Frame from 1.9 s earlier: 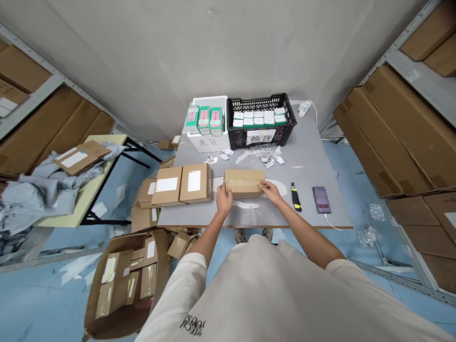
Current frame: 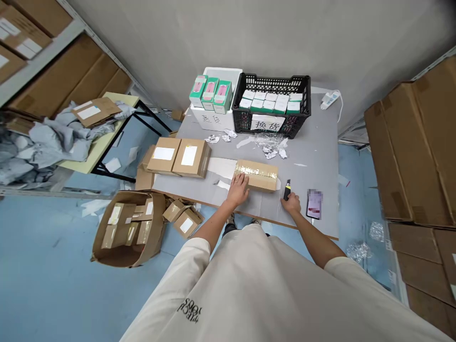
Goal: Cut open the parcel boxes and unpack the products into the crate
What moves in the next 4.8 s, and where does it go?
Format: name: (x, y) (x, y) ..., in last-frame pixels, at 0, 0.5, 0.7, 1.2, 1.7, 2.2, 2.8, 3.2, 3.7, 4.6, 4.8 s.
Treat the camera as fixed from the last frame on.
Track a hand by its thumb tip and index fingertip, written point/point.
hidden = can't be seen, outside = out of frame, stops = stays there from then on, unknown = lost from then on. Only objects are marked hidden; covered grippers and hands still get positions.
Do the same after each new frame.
black and yellow utility knife: (287, 191) (294, 192) (298, 178) (248, 173) (246, 172) (244, 171) (251, 174) (286, 180) (300, 183) (289, 180) (290, 187)
left hand: (248, 189)/(249, 177) (246, 191)/(249, 177) (244, 192)/(248, 177) (238, 191)/(243, 179) (236, 191)/(242, 180) (236, 190)/(242, 180) (237, 192)/(242, 180) (239, 191)/(242, 178) (250, 187)/(255, 179) (256, 188)/(263, 177) (256, 188)/(263, 178)
right hand: (282, 199)/(288, 197) (291, 194)/(297, 191) (297, 181)/(295, 180) (250, 176)/(248, 172) (248, 175)/(247, 171) (247, 175)/(247, 172) (255, 176)/(255, 175) (289, 182)/(288, 181) (302, 187)/(300, 184) (293, 182)/(288, 182) (291, 188)/(287, 190)

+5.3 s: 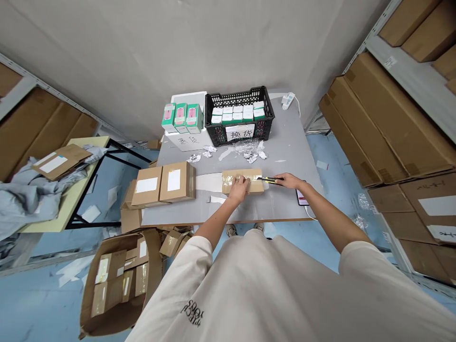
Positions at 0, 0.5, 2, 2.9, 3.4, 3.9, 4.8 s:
black and yellow utility knife: (273, 180) (282, 186) (277, 180) (274, 178) (274, 175) (274, 175) (277, 180)
left hand: (247, 192)/(249, 181) (247, 192)/(249, 178) (244, 177)/(245, 169) (244, 177)/(246, 169) (244, 177)/(245, 169) (244, 176)/(245, 169) (257, 176)/(257, 168)
right hand: (276, 182)/(273, 184) (280, 185)/(279, 186) (275, 183)/(272, 176) (275, 181)/(272, 175) (275, 179)/(271, 173) (276, 177)/(272, 172) (278, 183)/(274, 176)

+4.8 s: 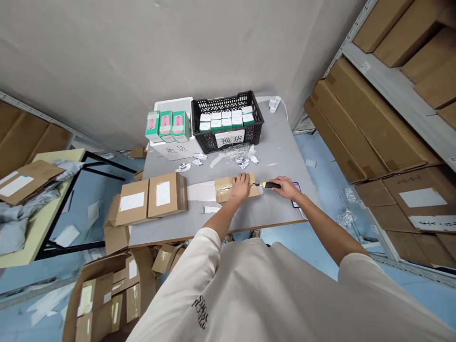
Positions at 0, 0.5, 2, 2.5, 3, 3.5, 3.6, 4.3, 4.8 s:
black and yellow utility knife: (271, 185) (271, 178) (253, 185) (261, 180) (253, 189) (261, 185) (263, 184) (259, 185) (260, 189)
left hand: (251, 184)/(250, 175) (252, 184)/(250, 175) (234, 186)/(234, 179) (244, 200)/(246, 182) (239, 201)/(241, 186) stops
right hand: (272, 188)/(268, 182) (274, 182)/(270, 175) (252, 189)/(253, 186) (258, 179)/(259, 178) (249, 186)/(251, 187) (262, 188)/(261, 187) (263, 187)/(261, 185) (259, 188)/(261, 190) (257, 191)/(258, 192)

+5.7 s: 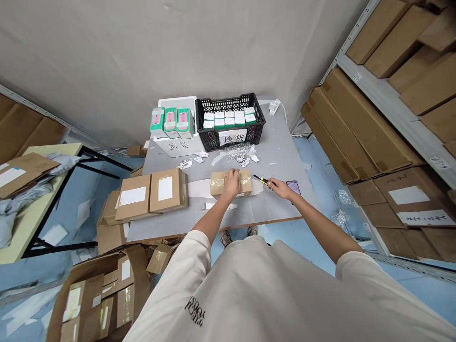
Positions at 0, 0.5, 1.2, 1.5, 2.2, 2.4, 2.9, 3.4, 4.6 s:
small taped cardboard parcel box: (231, 182) (231, 181) (231, 182) (230, 182) (230, 182) (238, 190) (241, 186) (241, 186) (238, 182)
black and yellow utility knife: (266, 182) (263, 184) (263, 179) (262, 176) (252, 180) (261, 177) (261, 184) hidden (237, 180)
left hand: (237, 180)/(240, 171) (237, 180)/(238, 171) (238, 180)/(238, 170) (238, 181)/(236, 170) (222, 195)/(211, 182) (227, 191)/(218, 181) (229, 194)/(225, 187) (228, 197)/(220, 188) (227, 201)/(228, 187)
right hand: (268, 183)/(266, 184) (263, 188)/(260, 182) (263, 183)/(261, 177) (263, 181)/(264, 175) (251, 184)/(252, 182) (259, 181)/(259, 178) (260, 185)/(261, 184) unknown

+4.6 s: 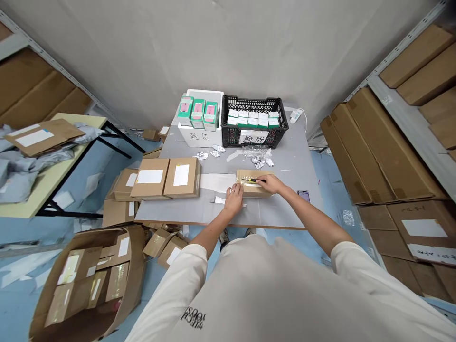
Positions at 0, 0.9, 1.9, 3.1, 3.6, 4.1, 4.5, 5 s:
black and yellow utility knife: (255, 180) (252, 179) (280, 179) (294, 182) (283, 182) (291, 192) (291, 198) (289, 198)
left hand: (241, 198)/(244, 185) (239, 198)/(244, 185) (238, 200)/(245, 186) (263, 192)/(263, 182) (259, 195)/(262, 185) stops
right hand: (256, 181)/(254, 182) (250, 180)/(252, 183) (279, 181)/(280, 184) (294, 186)/(293, 186) (287, 183)/(284, 184) (287, 192)/(286, 194) (288, 197)/(287, 199) (285, 196)/(284, 198)

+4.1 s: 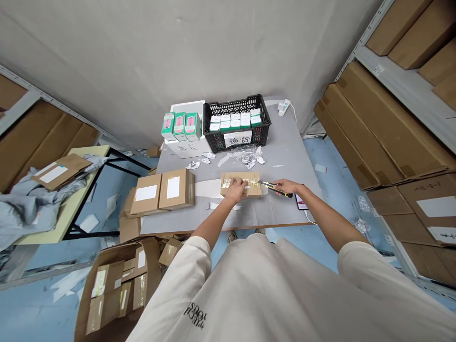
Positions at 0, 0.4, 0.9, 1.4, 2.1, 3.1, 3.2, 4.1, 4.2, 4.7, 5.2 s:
black and yellow utility knife: (276, 189) (277, 195) (275, 195) (279, 199) (278, 197) (276, 189) (276, 188) (268, 188) (267, 186) (277, 181) (255, 173)
left hand: (246, 195)/(248, 185) (246, 195)/(249, 185) (247, 196)/(249, 185) (246, 197)/(248, 185) (253, 198)/(255, 184) (254, 189)/(256, 176) (249, 184)/(252, 174) (245, 182)/(248, 172) (245, 182)/(248, 173) (246, 182)/(249, 172) (240, 195)/(240, 184)
right hand: (271, 189)/(273, 191) (273, 194)/(274, 197) (270, 194)/(271, 196) (273, 198)/(274, 199) (274, 197)/(277, 199) (274, 189)/(275, 190) (275, 188)/(274, 189) (268, 191)/(266, 184) (267, 190)/(265, 183) (279, 184)/(279, 176) (255, 177)/(254, 172)

